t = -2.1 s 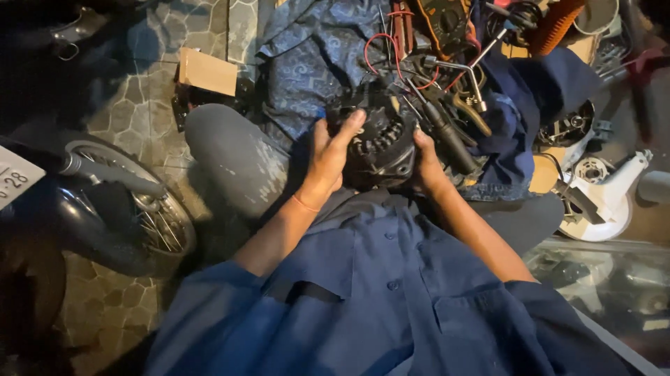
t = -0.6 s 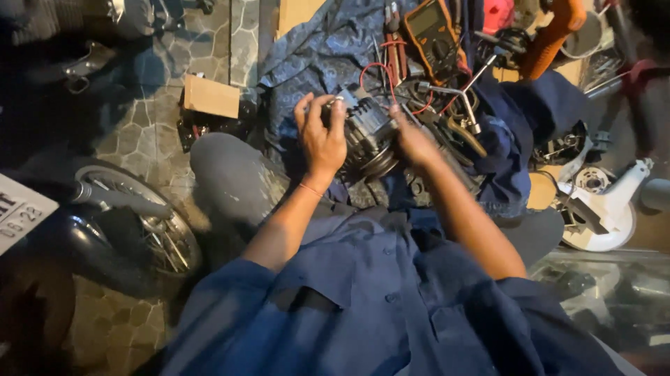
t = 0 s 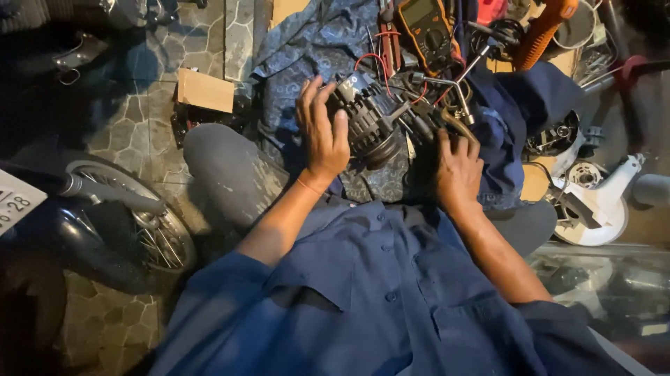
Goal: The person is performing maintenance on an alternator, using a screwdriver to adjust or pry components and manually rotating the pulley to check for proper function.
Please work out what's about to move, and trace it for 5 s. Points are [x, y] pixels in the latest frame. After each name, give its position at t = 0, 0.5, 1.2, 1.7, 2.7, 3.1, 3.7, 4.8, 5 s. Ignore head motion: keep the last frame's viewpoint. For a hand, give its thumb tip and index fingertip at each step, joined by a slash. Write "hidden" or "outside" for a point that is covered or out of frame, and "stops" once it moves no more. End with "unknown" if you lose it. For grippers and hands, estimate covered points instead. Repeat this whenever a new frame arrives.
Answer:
black alternator with pulley: [366, 120] [370, 127] [366, 117] [366, 118] [357, 111] [355, 114] [353, 123] [380, 108] [380, 108]
large black screwdriver: [423, 129] [451, 154] [423, 174] [424, 177] [407, 160] [410, 166] [415, 185] [408, 188] [408, 187]
left hand: [344, 109]/[337, 84] [390, 143]/[377, 92] [379, 135]/[368, 89] [381, 138]/[368, 89] [382, 139]/[368, 89] [387, 144]/[366, 89] [357, 165]/[307, 107] [381, 140]/[334, 87] [380, 141]/[334, 88]
right hand: [445, 153]/[443, 131] [442, 181]/[450, 154] [424, 202]/[427, 178] [423, 214]/[432, 196] [426, 191]/[413, 179] [430, 200]/[420, 182] [433, 202]/[426, 184] [418, 208]/[417, 185] [418, 208]/[416, 186]

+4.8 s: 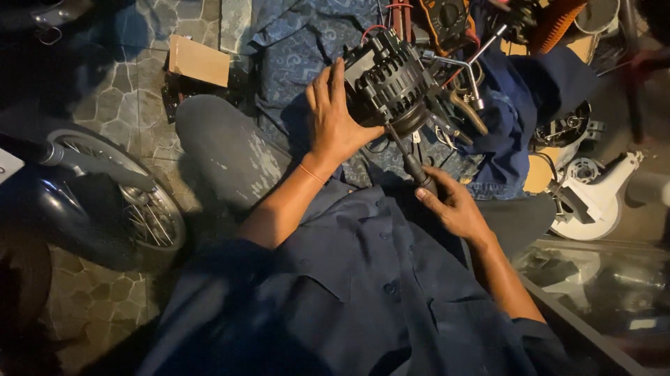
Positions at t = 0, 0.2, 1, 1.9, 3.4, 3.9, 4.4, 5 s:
black alternator with pulley: [387, 86] [387, 85] [386, 86] [388, 87] [382, 95] [356, 105] [360, 105] [362, 103]
large black screwdriver: [416, 170] [415, 168] [416, 168] [418, 173] [473, 132] [448, 86] [416, 104] hidden
left hand: [386, 121]/[339, 59] [385, 122]/[339, 60] [385, 121]/[338, 61] [385, 123]/[339, 60] [377, 143]/[344, 68] [351, 149]/[315, 85] stops
right hand: [419, 194]/[419, 171] [419, 195]/[418, 172] [425, 194]/[419, 174] [419, 201]/[416, 184] [453, 162]/[471, 146] [442, 124]/[460, 114] [431, 133]/[423, 119] [423, 117]/[419, 107]

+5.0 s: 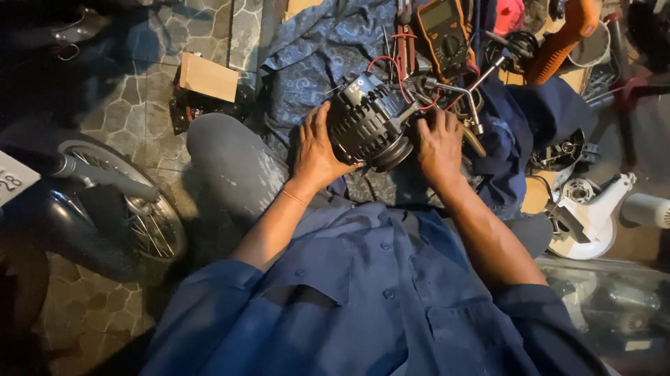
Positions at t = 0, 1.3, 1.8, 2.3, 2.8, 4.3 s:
thin cream-colored stick: hidden hidden hidden hidden [461, 130] [459, 103]
left hand: [358, 166]/[328, 103] [327, 145]/[340, 76] [330, 141]/[323, 101] [381, 165]/[324, 105] [383, 163]/[329, 95] [384, 166]/[329, 96]
right hand: [425, 135]/[422, 125] [447, 162]/[453, 149] [455, 107]/[454, 105] [448, 114]/[447, 101] [428, 143]/[427, 133] [437, 102]/[437, 101]

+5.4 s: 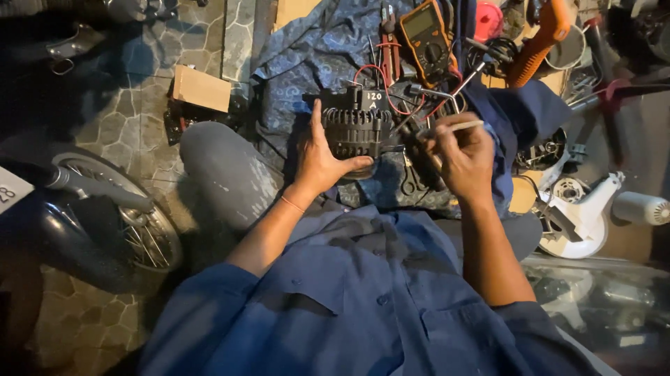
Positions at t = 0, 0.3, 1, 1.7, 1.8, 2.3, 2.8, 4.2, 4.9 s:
black alternator with pulley: [356, 128] [359, 132] [354, 134] [356, 140] [354, 143] [353, 136] [354, 136] [352, 118] [358, 118]
thin cream-colored stick: [461, 126] [454, 120] [429, 159] [414, 151] [411, 158] [447, 139] [437, 117] stops
left hand: [372, 165]/[317, 102] [371, 165]/[317, 102] [357, 143]/[308, 83] [320, 102]/[314, 96] [320, 109]/[310, 100] [323, 111]/[310, 98] [325, 103]/[320, 94] [306, 117]/[300, 110] [362, 133]/[306, 96]
right hand: [439, 127]/[436, 126] [438, 123]/[438, 122] [415, 165]/[414, 161] [393, 158]/[394, 144] [394, 162]/[394, 144] [435, 141]/[433, 128] [379, 183]/[390, 159] [343, 118]/[383, 73] [418, 172]/[443, 152]

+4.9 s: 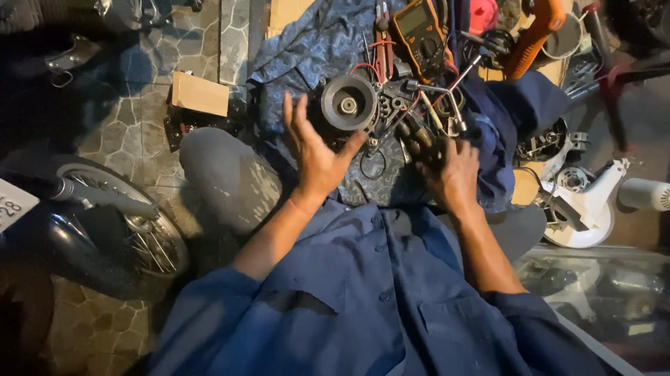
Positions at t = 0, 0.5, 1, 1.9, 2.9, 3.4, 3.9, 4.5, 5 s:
black alternator with pulley: [351, 113] [363, 118] [366, 132] [371, 127] stops
large black screwdriver: [417, 148] [417, 148] [417, 148] [423, 149] [471, 161] [464, 169] [476, 176] [518, 160] [434, 151]
left hand: [359, 130]/[302, 95] [325, 101]/[323, 106] [357, 89]/[349, 91] [309, 108]/[313, 107] [435, 110]/[432, 113] [429, 110]/[429, 96] [441, 104]/[429, 98] [485, 96]/[474, 111] [424, 86]/[426, 82]
right hand: [418, 167]/[442, 146] [372, 74]/[365, 82] [391, 139]/[393, 122] [428, 177]/[430, 151] [458, 175]/[457, 164] [450, 191]/[449, 193] [463, 202]/[460, 197] [494, 188]/[485, 183] [433, 183]/[438, 126]

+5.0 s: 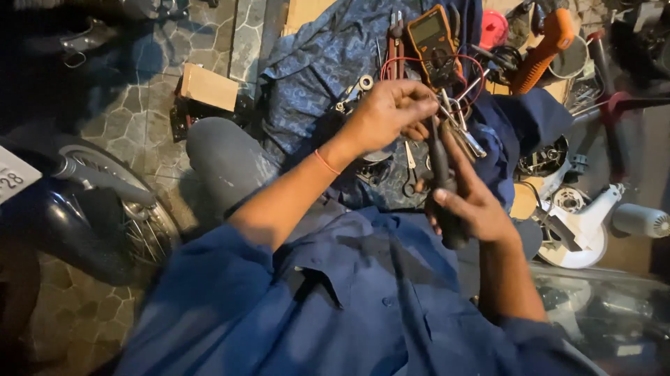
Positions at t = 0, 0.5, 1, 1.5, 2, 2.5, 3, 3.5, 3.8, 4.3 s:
black alternator with pulley: [361, 151] [360, 126] [355, 122] [354, 118] [356, 141] [360, 143] [358, 133] [356, 127] stops
large black screwdriver: [442, 172] [441, 132] [429, 112] [426, 112] [423, 114] [432, 133] [417, 124] [422, 125] [426, 136] [421, 129]
left hand: [429, 102]/[431, 98] [367, 124]/[341, 82] [358, 133]/[339, 91] [359, 132]/[340, 91] [365, 106]/[359, 105] [368, 108]/[360, 106] [372, 110]/[371, 107] [369, 105]/[364, 107] stops
right hand: [433, 197]/[440, 141] [459, 156]/[426, 111] [444, 137]/[405, 110] [435, 131]/[399, 111] [452, 114]/[461, 117] [471, 157]/[471, 133] [465, 138]/[435, 109] [437, 139]/[424, 120] [451, 159]/[454, 139] [445, 143]/[414, 112]

